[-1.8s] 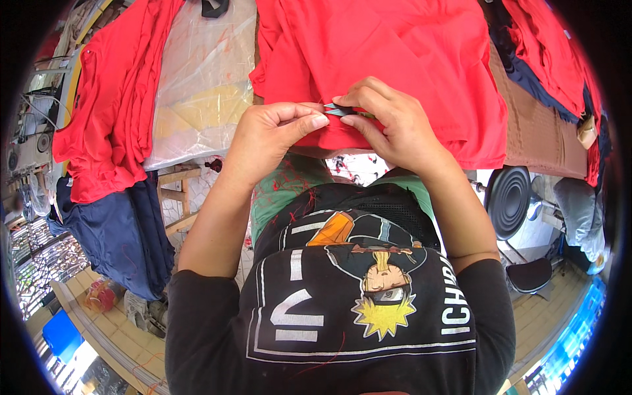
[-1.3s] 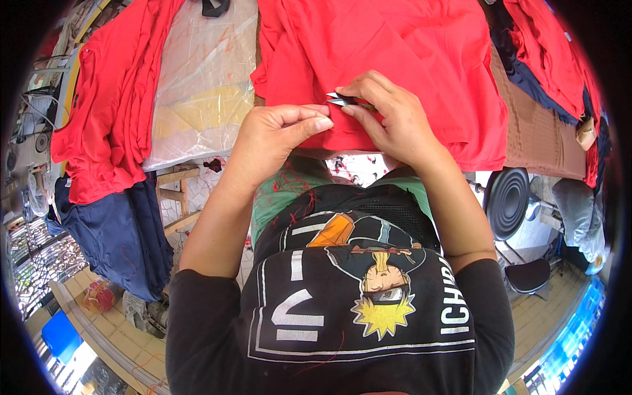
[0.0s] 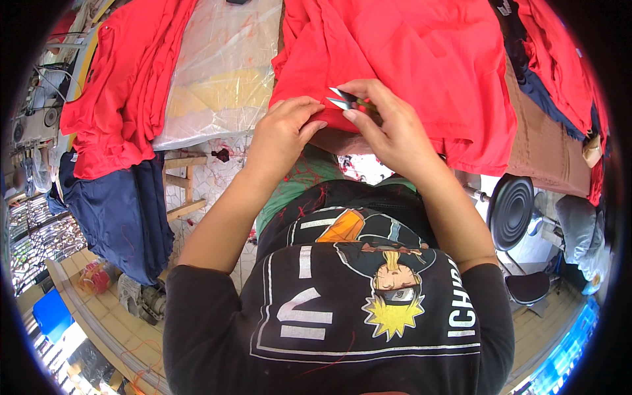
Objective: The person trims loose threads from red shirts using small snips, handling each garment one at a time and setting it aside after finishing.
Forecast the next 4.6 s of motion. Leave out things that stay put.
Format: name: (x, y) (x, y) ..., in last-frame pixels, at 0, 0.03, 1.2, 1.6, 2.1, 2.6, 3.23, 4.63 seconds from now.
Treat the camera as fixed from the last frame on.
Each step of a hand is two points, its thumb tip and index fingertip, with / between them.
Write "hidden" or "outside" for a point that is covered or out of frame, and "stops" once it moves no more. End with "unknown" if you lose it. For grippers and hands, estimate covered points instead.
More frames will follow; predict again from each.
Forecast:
left hand: (321, 125)/(318, 107) (322, 124)/(319, 107) (331, 119)/(329, 103) (320, 108)/(319, 101) (317, 112)/(325, 102) (320, 98)/(317, 93) (290, 118)/(290, 103) (308, 126)/(295, 112)
right hand: (352, 114)/(350, 92) (350, 113)/(347, 93) (355, 106)/(349, 98) (355, 107)/(349, 98) (352, 109)/(347, 98) (350, 115)/(347, 102) (355, 109)/(352, 95) (347, 112)/(342, 102)

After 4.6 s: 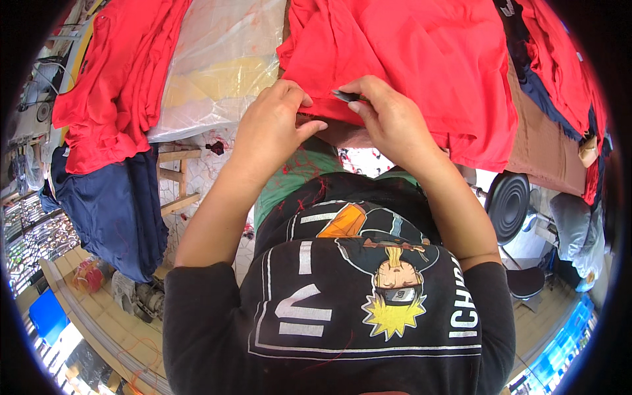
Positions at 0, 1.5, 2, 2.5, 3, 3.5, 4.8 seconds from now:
small thread snips: (352, 97) (448, 103) (493, 50) (388, 76) (386, 82) (385, 83) (355, 63)
left hand: (313, 117)/(301, 102) (241, 58)/(250, 53) (281, 43)/(277, 34) (357, 84)/(354, 70) (349, 72)/(345, 73) (348, 69)/(346, 72) (304, 50)/(306, 52)
right hand: (355, 104)/(351, 93) (445, 102)/(441, 89) (469, 42)/(483, 41) (386, 79)/(384, 71) (384, 85)/(382, 77) (383, 90)/(381, 80) (350, 65)/(350, 57)

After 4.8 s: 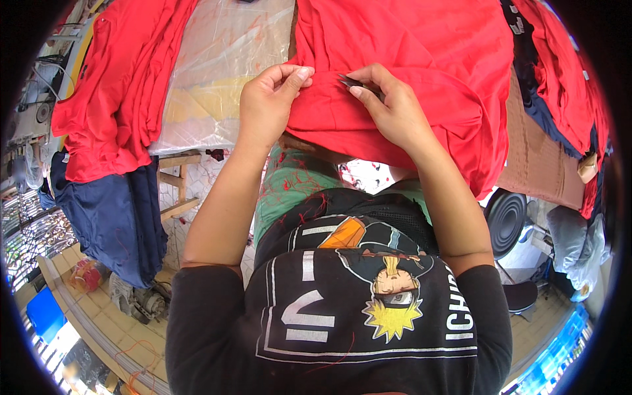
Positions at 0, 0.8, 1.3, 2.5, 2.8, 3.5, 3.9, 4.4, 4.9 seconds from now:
red shirt: (403, 69) (402, 70) (403, 71) (399, 66) (392, 53) (401, 32) stops
small thread snips: (359, 86) (340, 91) (345, 89) (586, 120) (597, 182) (551, 153) (443, 146) (475, 130) (477, 139)
left hand: (307, 72)/(310, 72) (310, 68)/(315, 71) (298, 61)/(306, 68) (297, 52)/(288, 45) (131, 23)/(137, 18) (436, 87)/(439, 82) (427, 76)/(434, 73) (421, 72)/(425, 59) (446, 102)/(444, 97)
right hand: (354, 89)/(354, 79) (340, 97)/(340, 89) (344, 95)/(342, 86) (578, 126)/(581, 98) (598, 176)/(599, 164) (545, 144)/(547, 134) (433, 142)/(465, 111) (458, 123)/(448, 111) (459, 133)/(451, 120)

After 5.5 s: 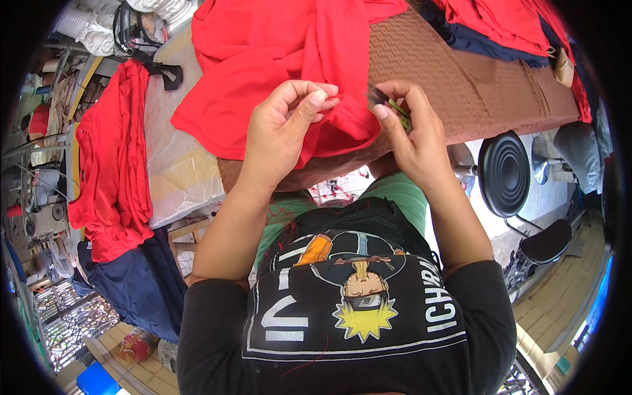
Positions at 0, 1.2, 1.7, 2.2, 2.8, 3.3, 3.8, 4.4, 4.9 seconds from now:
red shirt: (281, 59) (315, 81) (267, 42) (259, 35) outside (299, 74) (308, 80) (310, 84) (311, 86)
small thread snips: (393, 108) (441, 89) (433, 63) outside (393, 36) (442, 90) (436, 103) (444, 117) (410, 142)
left hand: (319, 91)/(327, 90) (302, 110)/(318, 123) (294, 207)/(299, 191) (209, 215)/(201, 203) unknown
right hand: (377, 107)/(381, 94) (426, 89)/(438, 74) (407, 53)/(407, 48) outside unknown

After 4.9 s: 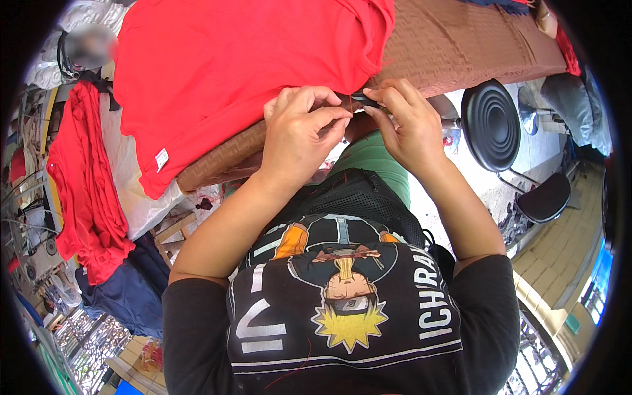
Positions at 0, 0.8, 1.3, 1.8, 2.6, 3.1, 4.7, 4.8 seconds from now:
red shirt: (242, 61) (245, 58) (240, 49) (245, 50) (251, 46) (254, 46) (252, 55) (252, 55)
small thread snips: (370, 101) (373, 99) (376, 70) (393, 64) (407, 60) (424, 58) (410, 74) (413, 76)
left hand: (341, 124)/(344, 116) (349, 126)/(350, 120) (298, 49)/(314, 56) (321, 144)/(337, 140) (355, 63)/(355, 47) (386, 71)/(388, 59) (381, 67)/(374, 69) (381, 67)/(374, 69)
right hand: (372, 109)/(374, 97) (374, 104)/(376, 92) (365, 73)/(368, 57) (390, 68)/(393, 58) (377, 60)/(378, 60) (401, 57)/(398, 58) (406, 78)/(402, 68) (407, 79)/(404, 69)

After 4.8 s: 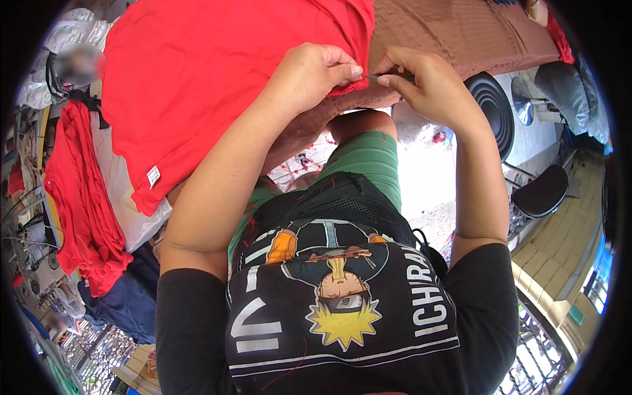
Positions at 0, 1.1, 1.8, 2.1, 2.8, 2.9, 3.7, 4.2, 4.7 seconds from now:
red shirt: (227, 69) (226, 66) (222, 68) (222, 67) (222, 67) (222, 67) (221, 57) (205, 41) (210, 54)
small thread snips: (391, 77) (379, 81) (365, 51) (379, 55) (381, 73) (377, 72) (379, 64) (408, 41) (397, 63)
left hand: (358, 70)/(352, 72) (347, 82)/(346, 66) (337, 57)/(333, 50) (333, 56)/(331, 53) (333, 61)/(333, 57) (334, 61)/(334, 57) (342, 65)/(352, 54) (305, 79)/(304, 78) (352, 86)/(342, 68)
right hand: (385, 80)/(382, 70) (364, 84)/(356, 60) (360, 60)/(365, 43) (351, 55)/(353, 57) (371, 75)/(376, 67) (366, 75)/(371, 67) (355, 72)/(372, 80) (380, 28)/(373, 35) (364, 62)/(359, 57)

